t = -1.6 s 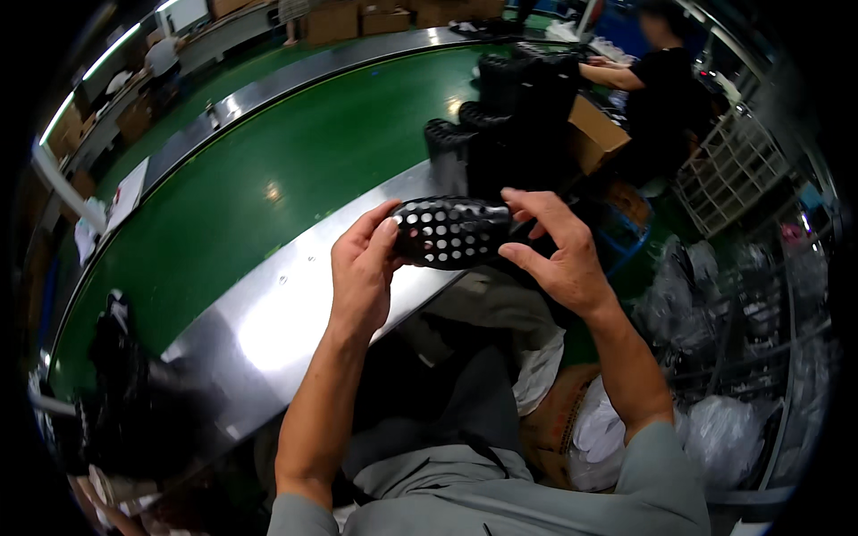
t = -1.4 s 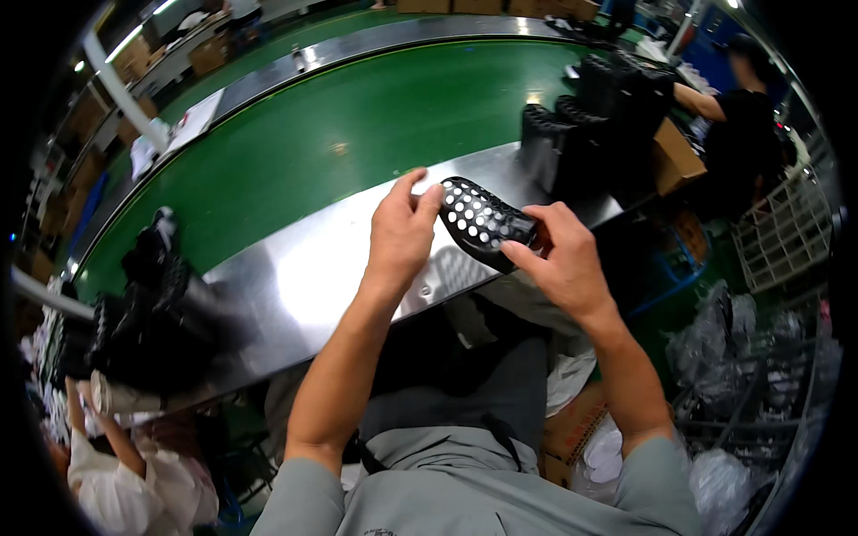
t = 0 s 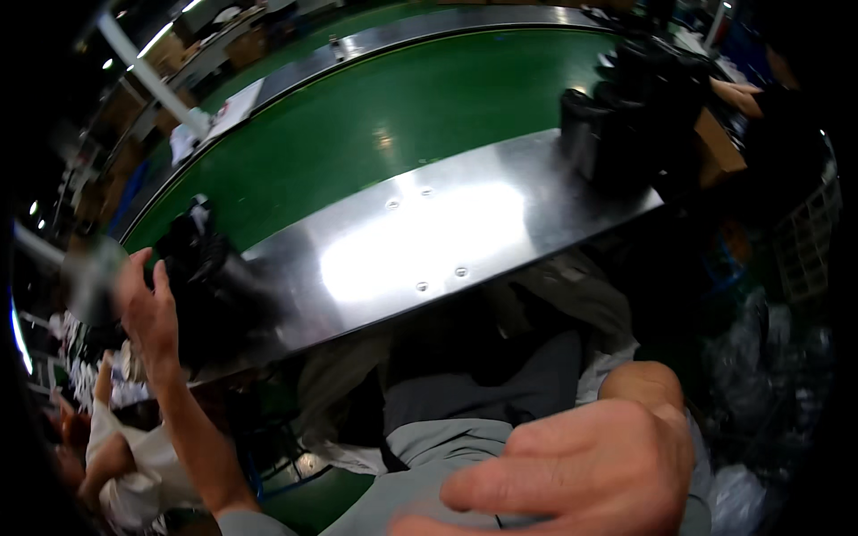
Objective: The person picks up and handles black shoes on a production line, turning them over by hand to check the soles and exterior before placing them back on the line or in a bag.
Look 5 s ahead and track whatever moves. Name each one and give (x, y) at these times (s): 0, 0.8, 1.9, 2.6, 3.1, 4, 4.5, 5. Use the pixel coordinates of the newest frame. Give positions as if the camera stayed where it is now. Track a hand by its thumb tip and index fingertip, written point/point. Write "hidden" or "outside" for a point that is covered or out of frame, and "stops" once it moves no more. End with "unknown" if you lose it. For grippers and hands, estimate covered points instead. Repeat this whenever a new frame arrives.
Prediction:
black perforated plastic shoe insert: hidden hidden hidden hidden hidden (615, 327) (614, 283) (647, 85)
white woven sack: (576, 301) (576, 301) (564, 314) (562, 324) (570, 322) (612, 308) stops
left hand: (164, 260)/(157, 250) (571, 267)/(574, 265) unknown
right hand: outside (575, 369)/(573, 368) (611, 304)/(613, 296) (589, 298)/(595, 303) (576, 345)/(567, 354) (603, 349)/(631, 319) (610, 327)/(640, 298) (664, 110)/(681, 88)

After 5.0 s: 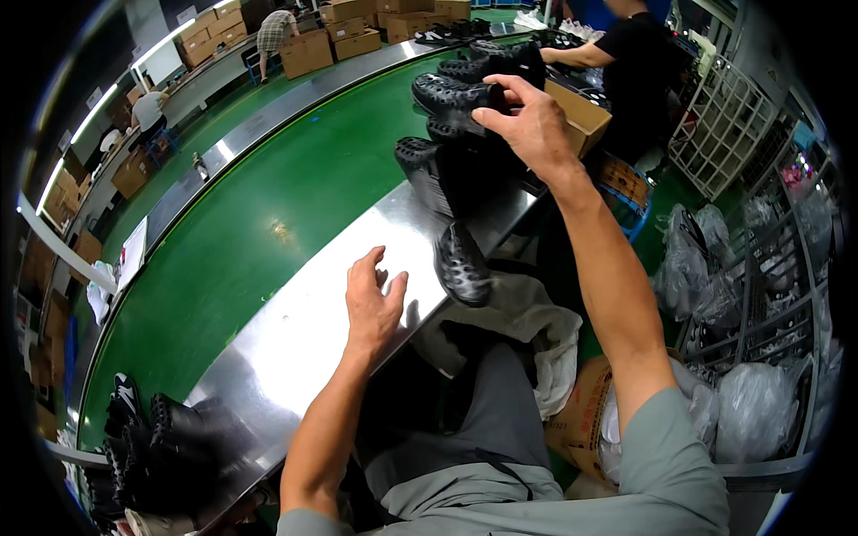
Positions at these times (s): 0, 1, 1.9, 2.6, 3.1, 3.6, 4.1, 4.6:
black perforated plastic shoe insert: (463, 265) (463, 265) (463, 265) (463, 265) (463, 265) (463, 265) (463, 265) (480, 275)
black perforated plastic shoe insert: hidden hidden hidden hidden hidden hidden (484, 285) (461, 288)
white woven sack: (509, 328) (509, 328) (507, 317) (492, 341) (499, 331) (503, 323) (512, 304) (512, 304)
left hand: (402, 276)/(381, 248) (434, 313)/(436, 286) (437, 337)/(436, 338) (429, 330)/(431, 334) (420, 327)/(422, 335) (399, 334)/(405, 343) (401, 333)/(407, 339) (400, 330)/(406, 335)
right hand: (478, 115)/(490, 81) (530, 315)/(531, 314) (533, 274)/(525, 271) (531, 321)/(537, 318) (547, 311)/(550, 305) (539, 318)/(537, 312) (486, 290)/(484, 285) (456, 291)/(466, 285)

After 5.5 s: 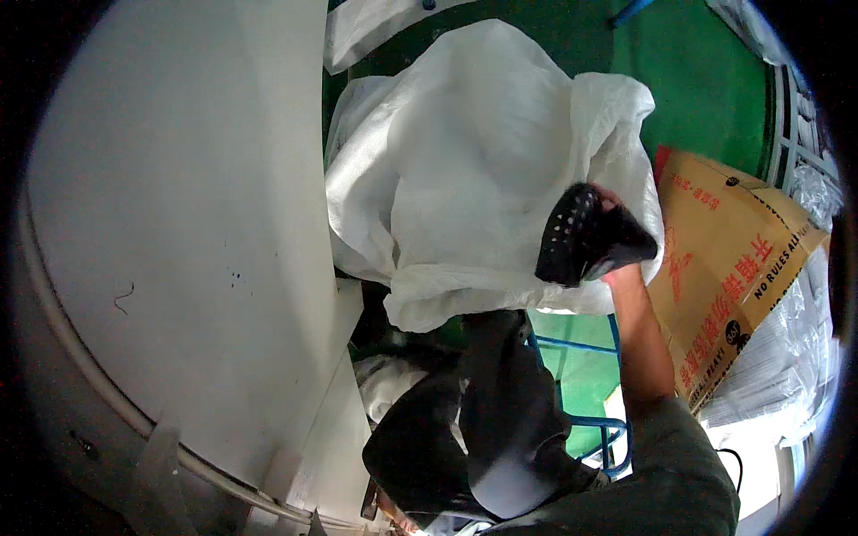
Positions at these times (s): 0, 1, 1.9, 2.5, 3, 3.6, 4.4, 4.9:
black perforated plastic shoe insert: (568, 236) (517, 382) outside outside outside outside outside hidden
black perforated plastic shoe insert: (621, 243) (638, 294) outside outside hidden hidden hidden hidden
right hand: (628, 203)/(607, 184) (603, 229)/(579, 243) unknown

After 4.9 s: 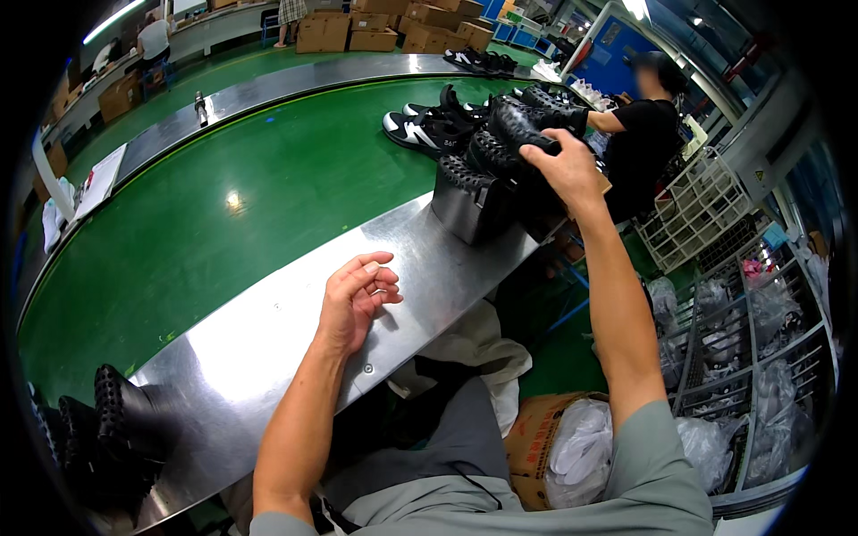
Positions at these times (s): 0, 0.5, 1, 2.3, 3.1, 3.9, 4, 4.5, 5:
black and white strap sneaker: (420, 133) (420, 133) (420, 133) (420, 133) (420, 133) (380, 148) (365, 142) (247, 265) (244, 268)
black and white strap sneaker: (440, 114) (440, 114) (440, 114) (440, 114) (440, 114) (415, 136) (402, 129) (313, 260) (322, 280)
left hand: (371, 264)/(387, 256) (369, 267)/(388, 260) (372, 268)/(389, 262) (365, 273)/(364, 260) (427, 162)/(424, 147) (407, 158)/(392, 154) (393, 156)/(376, 152) (330, 326)/(309, 318) (298, 258)/(302, 261)
right hand: (522, 151)/(546, 136) (511, 182)/(543, 160) (511, 159)/(541, 156) (472, 197)/(485, 184) (389, 315)/(394, 280) (385, 318)/(389, 287) (383, 319)/(386, 287) (355, 289)/(365, 275) (341, 284)/(353, 286)

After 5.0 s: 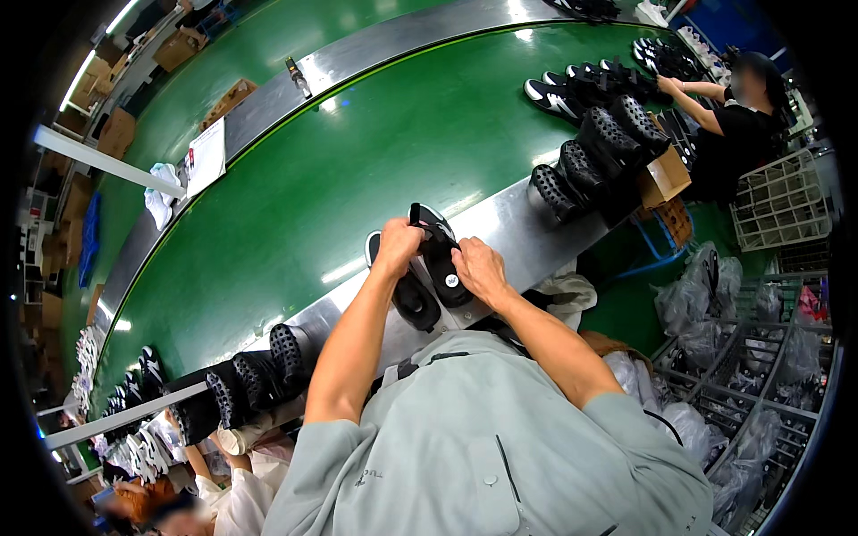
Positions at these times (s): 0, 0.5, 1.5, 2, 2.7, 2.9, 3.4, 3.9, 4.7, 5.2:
black perforated plastic shoe insert: (581, 165) (581, 165) (575, 161) (482, 280) (478, 256) hidden hidden hidden hidden hidden
black perforated plastic shoe insert: hidden hidden hidden hidden hidden hidden hidden hidden (323, 297) (417, 311)
black and white strap sneaker: (405, 288) (405, 288) (405, 288) (405, 288) (405, 288) (405, 288) (405, 288) (399, 269) (366, 262) (394, 260)
black and white strap sneaker: (440, 255) (446, 247) (451, 265) (447, 253) (470, 239) (472, 241) (470, 238) (442, 248) (426, 249) (426, 249)
left hand: (421, 233)/(423, 233) (434, 256)/(444, 238) (450, 242)/(436, 249) (458, 242)/(446, 247) (476, 269)/(445, 227) (472, 269)/(447, 232) (469, 267)/(445, 235) (417, 298)/(392, 288) (343, 344)/(310, 336) (403, 279)/(401, 272)
right hand: (452, 252)/(460, 251) (456, 261)/(459, 246) (575, 186)/(599, 181) (496, 288)/(520, 290) (485, 263)/(499, 239) (486, 262)/(498, 253) (484, 256)/(496, 245) (458, 263)/(471, 249) (357, 305)/(360, 291) (424, 330)/(451, 304)

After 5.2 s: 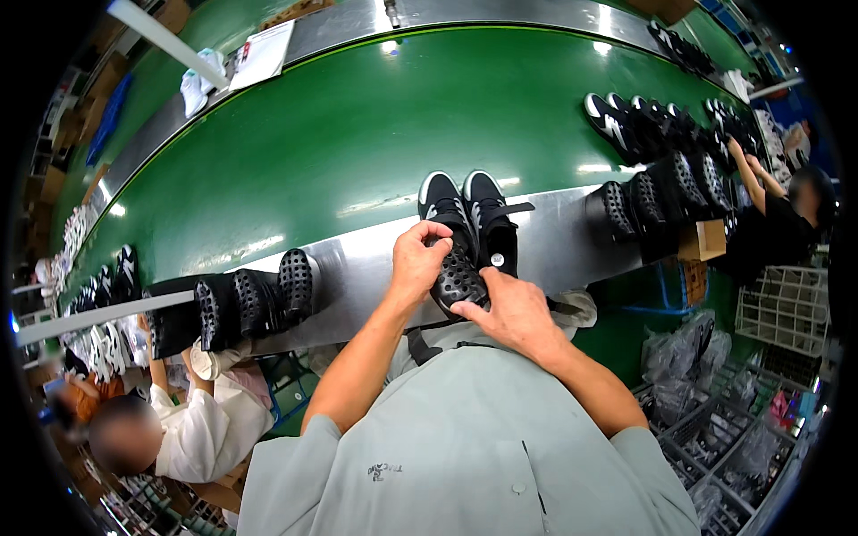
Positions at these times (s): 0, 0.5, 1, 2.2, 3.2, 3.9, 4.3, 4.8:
black perforated plastic shoe insert: (457, 279) (475, 279) (445, 252) hidden hidden hidden hidden hidden
black and white strap sneaker: (445, 218) (439, 222) (432, 222) (431, 218) (419, 232) (423, 242) (428, 277) (431, 296)
left hand: (447, 241)/(446, 233) (452, 255)/(450, 238) (437, 227)/(434, 217) (427, 262)/(417, 246) (412, 271)/(411, 261) (382, 265)/(378, 220) (383, 278)/(412, 231) (381, 284)/(423, 244)
right hand: (460, 301)/(491, 283) (493, 302)/(514, 291) (452, 261)/(468, 247) (424, 263)/(439, 262) (435, 268)/(446, 271) (459, 254)/(457, 233) (440, 266)/(446, 266) (419, 279)/(428, 276)

